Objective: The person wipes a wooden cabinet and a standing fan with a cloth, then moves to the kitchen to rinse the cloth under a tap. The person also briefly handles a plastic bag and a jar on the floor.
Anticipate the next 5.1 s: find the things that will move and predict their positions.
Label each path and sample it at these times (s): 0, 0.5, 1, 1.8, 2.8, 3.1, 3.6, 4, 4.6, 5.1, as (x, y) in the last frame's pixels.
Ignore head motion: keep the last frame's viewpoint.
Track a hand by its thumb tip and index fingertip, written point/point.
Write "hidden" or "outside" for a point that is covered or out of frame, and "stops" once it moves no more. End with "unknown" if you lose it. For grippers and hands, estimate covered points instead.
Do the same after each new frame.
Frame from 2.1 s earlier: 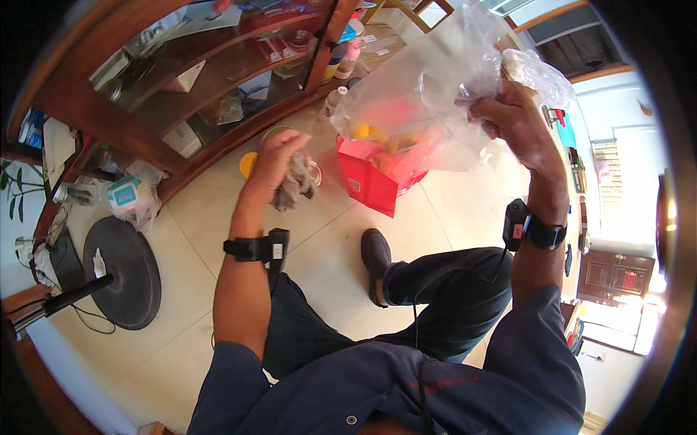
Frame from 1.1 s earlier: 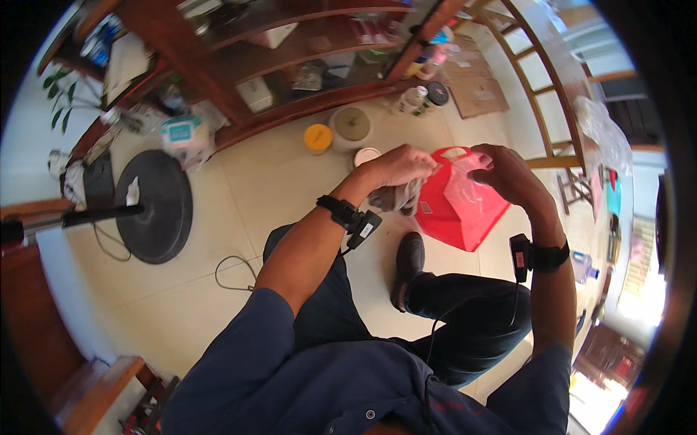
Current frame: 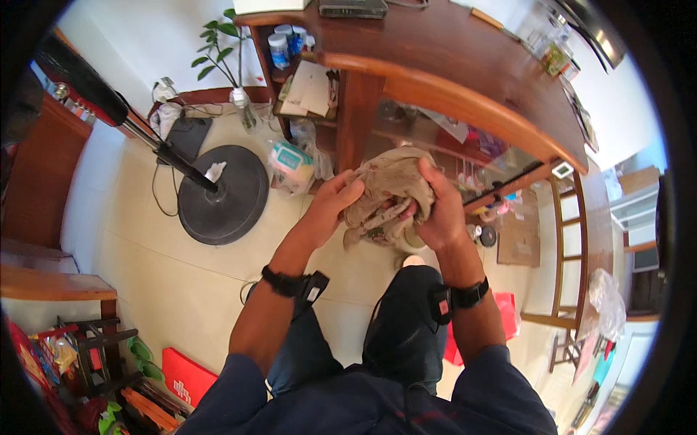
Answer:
grey-brown cloth: (387, 196) (430, 57) (413, 65) hidden (50, 61) hidden (63, 71) hidden (113, 108) (91, 76)
left hand: (357, 176)/(369, 182) (258, 213)/(267, 225) (164, 184)/(167, 180) (137, 91)/(122, 91) (126, 109)/(98, 106) (84, 122)/(107, 92) (128, 110)/(102, 105) (133, 114)/(108, 106) (134, 129)/(104, 110) (80, 127)/(103, 109)
right hand: (422, 157)/(396, 163) (410, 60)/(436, 50) (402, 72)/(418, 62) unknown

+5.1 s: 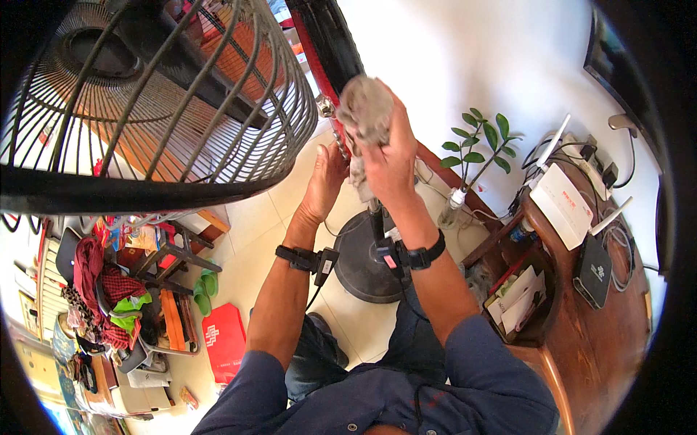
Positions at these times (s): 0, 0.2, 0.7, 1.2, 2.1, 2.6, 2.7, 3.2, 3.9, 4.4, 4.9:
grey-brown cloth: (366, 113) (350, 125) (360, 179) (351, 133) (344, 217) (357, 188) (359, 182) (371, 154) (366, 134) (374, 173) (356, 214)
left hand: (319, 144)/(348, 132) (313, 144)/(346, 136) (328, 151)/(348, 140) (319, 151)/(347, 136) (329, 212)/(344, 205) (293, 111)/(312, 102) (302, 102)/(319, 92) (367, 162)/(372, 148) (360, 128)/(366, 122) (383, 185)/(368, 162) (349, 203)/(355, 200)
right hand: (359, 128)/(365, 107) (351, 141)/(352, 129) (368, 192)/(364, 181) (344, 146)/(341, 124) (350, 223)/(354, 202) (358, 80)/(359, 73) (372, 83)/(366, 73) (464, 108)/(473, 98) (453, 106)/(462, 96) (449, 107)/(456, 98) (448, 115)/(452, 106)

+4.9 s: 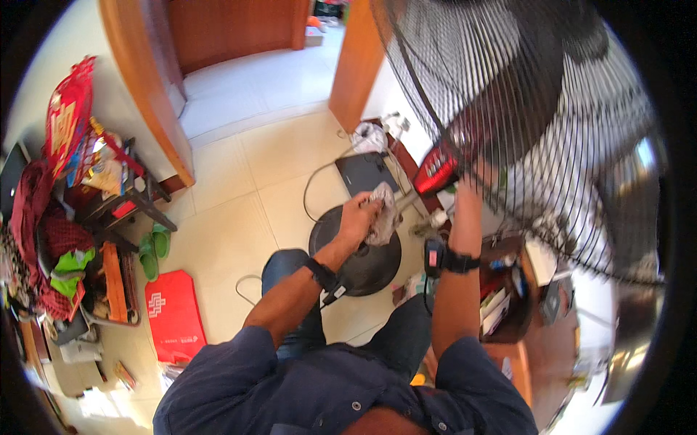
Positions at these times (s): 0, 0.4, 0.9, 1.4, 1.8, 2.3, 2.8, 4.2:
grey-brown cloth: (381, 214) (347, 241) (282, 405) hidden hidden hidden hidden hidden
left hand: (379, 202)/(382, 201) (335, 227)/(339, 228) (249, 382)/(269, 382) unknown
right hand: (475, 159)/(478, 152) (475, 202)/(473, 197) (348, 334)/(334, 327) unknown

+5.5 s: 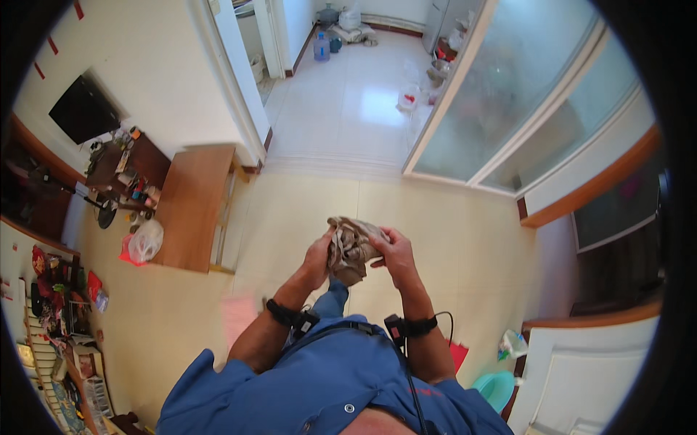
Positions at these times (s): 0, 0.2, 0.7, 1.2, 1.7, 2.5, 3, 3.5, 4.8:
grey-brown cloth: (352, 248) (356, 174) (330, 87) (303, 43) (277, 19) (216, 28) (194, 25) (182, 23) outside
left hand: (329, 234)/(349, 235) (337, 158)/(356, 163) (316, 81)/(329, 83) (290, 43)/(300, 42) (267, 21)/(275, 19) (212, 27)/(213, 28) (190, 26)/(191, 26) (177, 24)/(178, 25) outside
right hand: (370, 242)/(370, 238) (373, 166)/(384, 160) (339, 82)/(341, 80) (307, 41)/(306, 41) (284, 12)/(280, 13) (218, 27)/(216, 27) (196, 21)/(194, 23) (182, 20)/(182, 22) outside

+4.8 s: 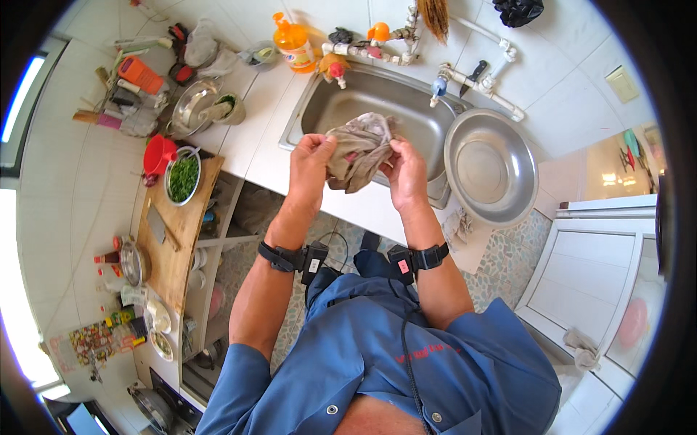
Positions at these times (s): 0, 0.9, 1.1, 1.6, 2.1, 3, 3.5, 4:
grey-brown cloth: (358, 151) (403, 126) (410, 130) (422, 128) (420, 125) (411, 141) (411, 141) hidden
left hand: (331, 138)/(332, 142) (392, 107)/(408, 110) (405, 108)/(416, 116) (421, 111)/(428, 118) (419, 111)/(425, 117) (418, 119)/(423, 135) (417, 115)/(420, 137) (423, 116)/(416, 134)
right hand: (396, 142)/(384, 135) (421, 102)/(433, 103) (435, 96)/(451, 97) (439, 100)/(447, 94) (431, 129)/(436, 133) (425, 122)/(420, 131) (423, 119)/(420, 120) (429, 125)/(422, 130)

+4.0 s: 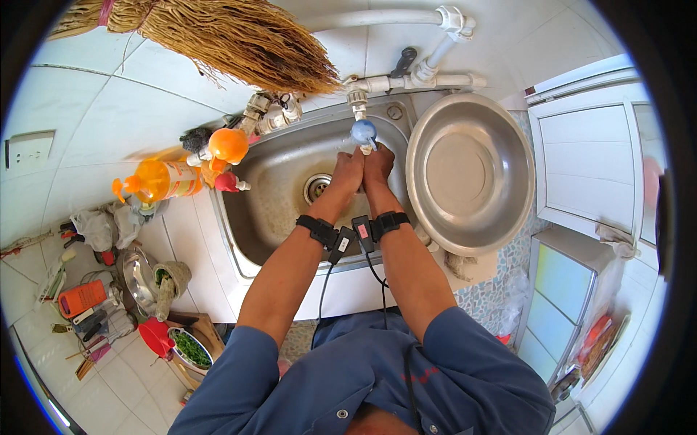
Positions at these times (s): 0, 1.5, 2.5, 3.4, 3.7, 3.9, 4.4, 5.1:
grey-brown cloth: hidden hidden hidden hidden hidden (353, 183) (355, 175) (357, 164)
left hand: (354, 141)/(358, 159) (355, 144)/(360, 175) (357, 146)/(354, 154) (354, 142)/(370, 153) (349, 142)/(363, 148) (343, 139)/(364, 158) (353, 143)/(355, 160) (344, 151)/(339, 151)
right hand: (365, 139)/(360, 146) (365, 137)/(363, 141) (369, 137)/(361, 142) (361, 144)/(361, 147) (353, 147)/(358, 141) (352, 150)/(355, 136) (363, 137)/(356, 139) (368, 158)/(370, 154)

